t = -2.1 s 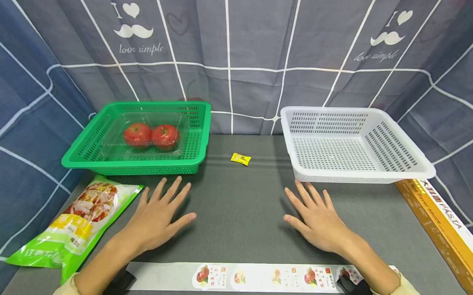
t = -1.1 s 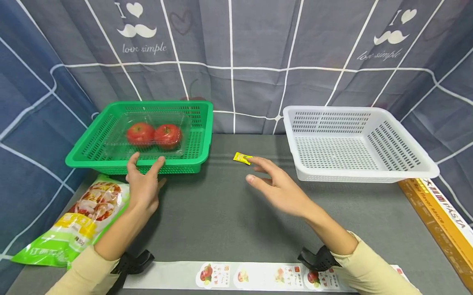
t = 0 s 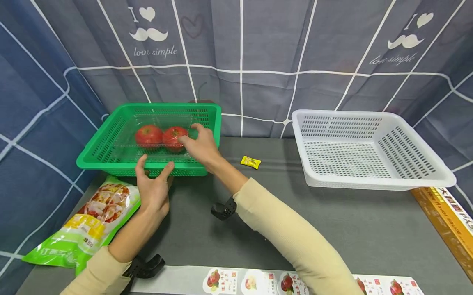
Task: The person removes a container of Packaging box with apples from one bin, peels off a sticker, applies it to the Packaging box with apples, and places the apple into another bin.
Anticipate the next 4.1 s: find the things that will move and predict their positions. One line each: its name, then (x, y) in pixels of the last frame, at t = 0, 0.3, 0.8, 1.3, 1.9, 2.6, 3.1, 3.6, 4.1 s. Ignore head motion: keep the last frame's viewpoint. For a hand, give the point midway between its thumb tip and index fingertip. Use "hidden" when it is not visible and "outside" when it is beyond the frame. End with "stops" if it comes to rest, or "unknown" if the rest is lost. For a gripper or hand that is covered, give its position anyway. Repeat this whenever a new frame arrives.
clear plastic box with two apples: (157, 137) (157, 137) (156, 136) (155, 138) (157, 140) (168, 132) (174, 124) (222, 143) (261, 186)
right hand: (183, 129) (178, 125) (175, 128) (176, 128) (175, 130) (182, 128) (207, 122) (265, 146) (306, 190)

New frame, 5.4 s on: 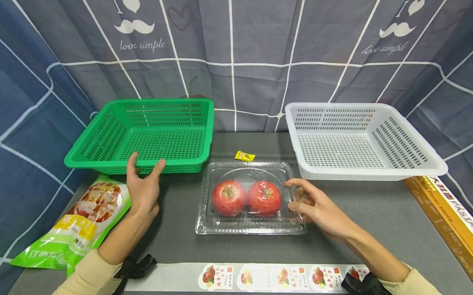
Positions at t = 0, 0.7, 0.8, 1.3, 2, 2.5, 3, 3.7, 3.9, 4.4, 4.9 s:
white sticker backing strip: (268, 277) (268, 277) (268, 277) (268, 277) (268, 277) (268, 277) (268, 277) (287, 269) stops
left hand: (143, 154) (141, 155) (141, 155) (139, 158) (173, 210) (196, 262) (195, 278) (194, 269) (196, 267) (194, 265) (202, 274)
right hand: (285, 197) (284, 196) (285, 195) (287, 196) (276, 231) (235, 273) (219, 277) (211, 276) (210, 278) (211, 280) (213, 280)

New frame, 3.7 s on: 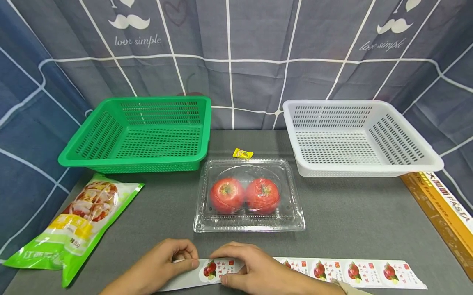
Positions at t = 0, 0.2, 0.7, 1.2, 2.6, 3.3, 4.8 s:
apple label sticker: (217, 270) (217, 273) (218, 274) (217, 274) (217, 276) (223, 278) (248, 186)
white sticker backing strip: (287, 266) (287, 266) (286, 266) (286, 266) (289, 268) (290, 268) (273, 275)
left hand: (193, 268) (195, 266) (193, 264) (201, 273) (198, 271) (197, 272) (189, 219)
right hand: (211, 275) (209, 276) (210, 278) (212, 279) (214, 279) (219, 282) (255, 183)

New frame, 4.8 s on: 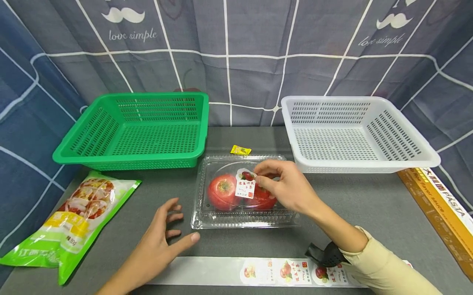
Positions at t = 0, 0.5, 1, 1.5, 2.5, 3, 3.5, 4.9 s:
left hand: (186, 217) (191, 192) (200, 193) stops
right hand: (253, 181) (249, 179) (250, 177) (241, 187) (249, 186) (249, 198) (254, 197) (348, 157)

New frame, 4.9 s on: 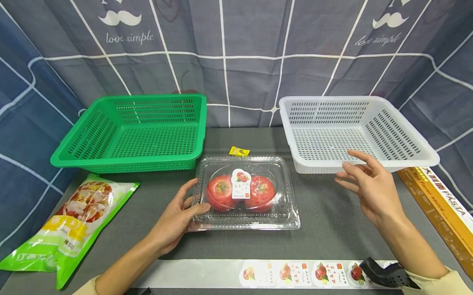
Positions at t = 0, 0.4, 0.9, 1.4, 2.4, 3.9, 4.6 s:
clear plastic box with two apples: (245, 193) (245, 192) (245, 193) (248, 201) (303, 135) (338, 134) (336, 135)
apple label sticker: (241, 184) (241, 184) (241, 185) (242, 190) (296, 122) (341, 119) (336, 125)
left hand: (201, 193) (201, 194) (198, 193) (194, 200) (245, 134) (316, 120) (315, 119)
right hand: (346, 157) (358, 156) stops

